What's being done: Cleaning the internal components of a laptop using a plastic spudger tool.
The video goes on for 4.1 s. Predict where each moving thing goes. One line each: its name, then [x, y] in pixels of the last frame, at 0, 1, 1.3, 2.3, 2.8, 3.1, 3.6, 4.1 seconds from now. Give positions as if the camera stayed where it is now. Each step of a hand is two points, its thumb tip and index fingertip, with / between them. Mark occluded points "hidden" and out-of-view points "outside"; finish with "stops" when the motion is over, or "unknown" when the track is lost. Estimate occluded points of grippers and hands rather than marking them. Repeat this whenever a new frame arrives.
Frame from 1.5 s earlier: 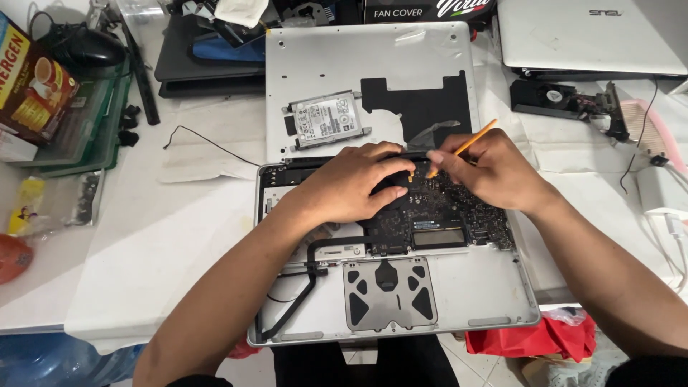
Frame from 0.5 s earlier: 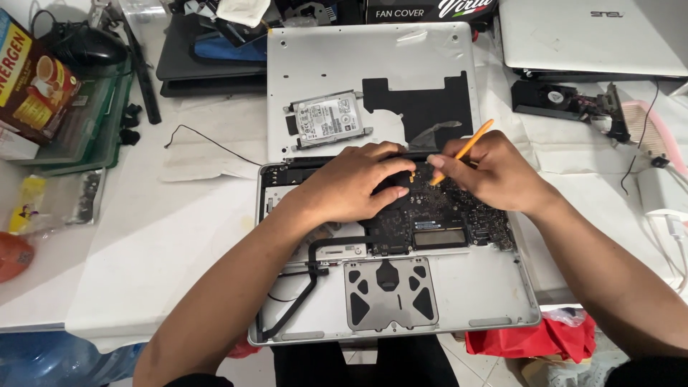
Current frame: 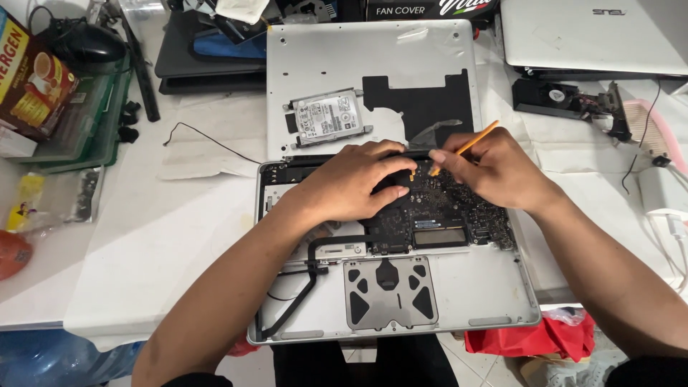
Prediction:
orange plastic spudger: [464, 148] [464, 147] [486, 118] [461, 130] [449, 145] [451, 144] [447, 153] [458, 151]
right hand: [434, 157]/[437, 178] [435, 155]/[440, 179] [454, 122]/[452, 147] [434, 131]/[433, 158] [420, 147]/[424, 171] [421, 149]/[426, 172] stops

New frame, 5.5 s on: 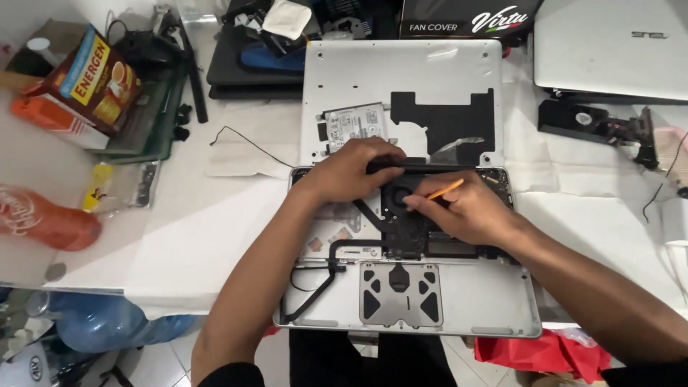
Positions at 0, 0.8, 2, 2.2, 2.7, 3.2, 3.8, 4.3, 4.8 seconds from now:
orange plastic spudger: [437, 195] [455, 178] [454, 175] [452, 178] [456, 175] [460, 165] [463, 166] [454, 171] [450, 176]
left hand: [398, 174]/[407, 161] [408, 191]/[416, 173] [408, 190]/[415, 176] [409, 190]/[415, 176] [407, 191]/[417, 175] [407, 196]/[418, 178] [406, 189]/[417, 175] [398, 187]/[418, 172] [388, 197]/[412, 177]
right hand: [406, 201]/[416, 213] [430, 184]/[439, 202] [429, 180]/[439, 197] [428, 185]/[439, 201] [430, 180]/[437, 192] [433, 169]/[442, 184] [433, 169]/[436, 185] [429, 172]/[434, 188] [428, 181]/[433, 197]

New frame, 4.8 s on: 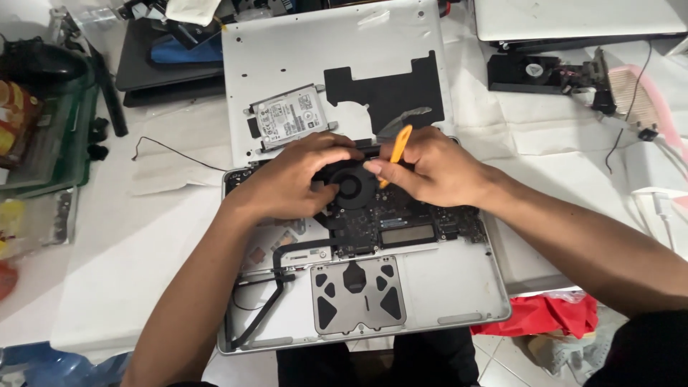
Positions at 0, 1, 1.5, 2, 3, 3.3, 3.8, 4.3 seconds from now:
left hand: [336, 190]/[360, 164] [350, 196]/[358, 160] [355, 185]/[362, 155] [349, 192]/[360, 158] [351, 186]/[362, 157] [351, 185]/[359, 157] [352, 185]/[360, 157] [355, 190]/[359, 157]
right hand: [372, 167]/[381, 184] [371, 168]/[376, 174] [372, 172]/[380, 179] [374, 167]/[382, 178] [373, 157]/[382, 167] [370, 156]/[379, 167] [370, 158]/[379, 171] [369, 160]/[378, 174]

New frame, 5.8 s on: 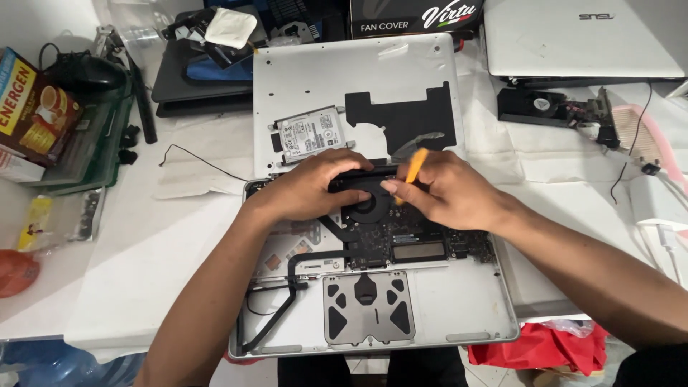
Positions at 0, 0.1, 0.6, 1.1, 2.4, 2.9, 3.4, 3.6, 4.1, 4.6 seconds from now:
left hand: [367, 196]/[372, 174] [367, 197]/[371, 173] [366, 198]/[371, 174] [367, 199]/[370, 175] [368, 201]/[372, 171] [367, 201]/[373, 172] [367, 201]/[372, 171] [368, 201]/[372, 172] [370, 204]/[380, 185] [371, 209]/[381, 196]

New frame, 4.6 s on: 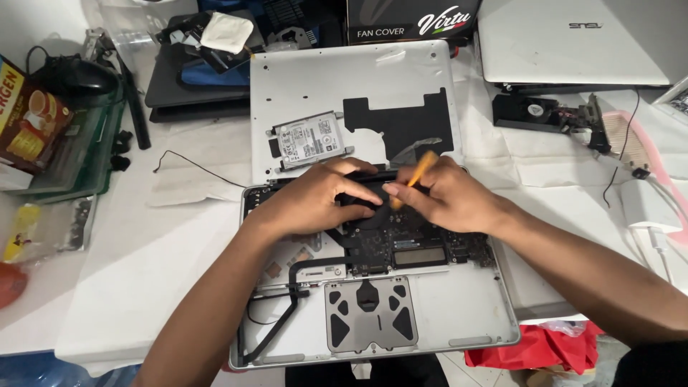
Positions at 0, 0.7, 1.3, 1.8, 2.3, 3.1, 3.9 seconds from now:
orange plastic spudger: [413, 181] [411, 185] [412, 180] [411, 188] [419, 176] [428, 175] [500, 208]
left hand: [372, 215]/[381, 202] [366, 215]/[379, 197] [359, 199]/[376, 185] [367, 204]/[374, 186] [367, 205]/[375, 188] [365, 205]/[373, 187] [366, 200]/[378, 184]
right hand: [389, 189]/[397, 204] [388, 195]/[393, 209] [390, 186]/[398, 199] [387, 197]/[396, 208] [395, 187]/[400, 201] [409, 186]/[440, 208] [551, 167]/[566, 152]

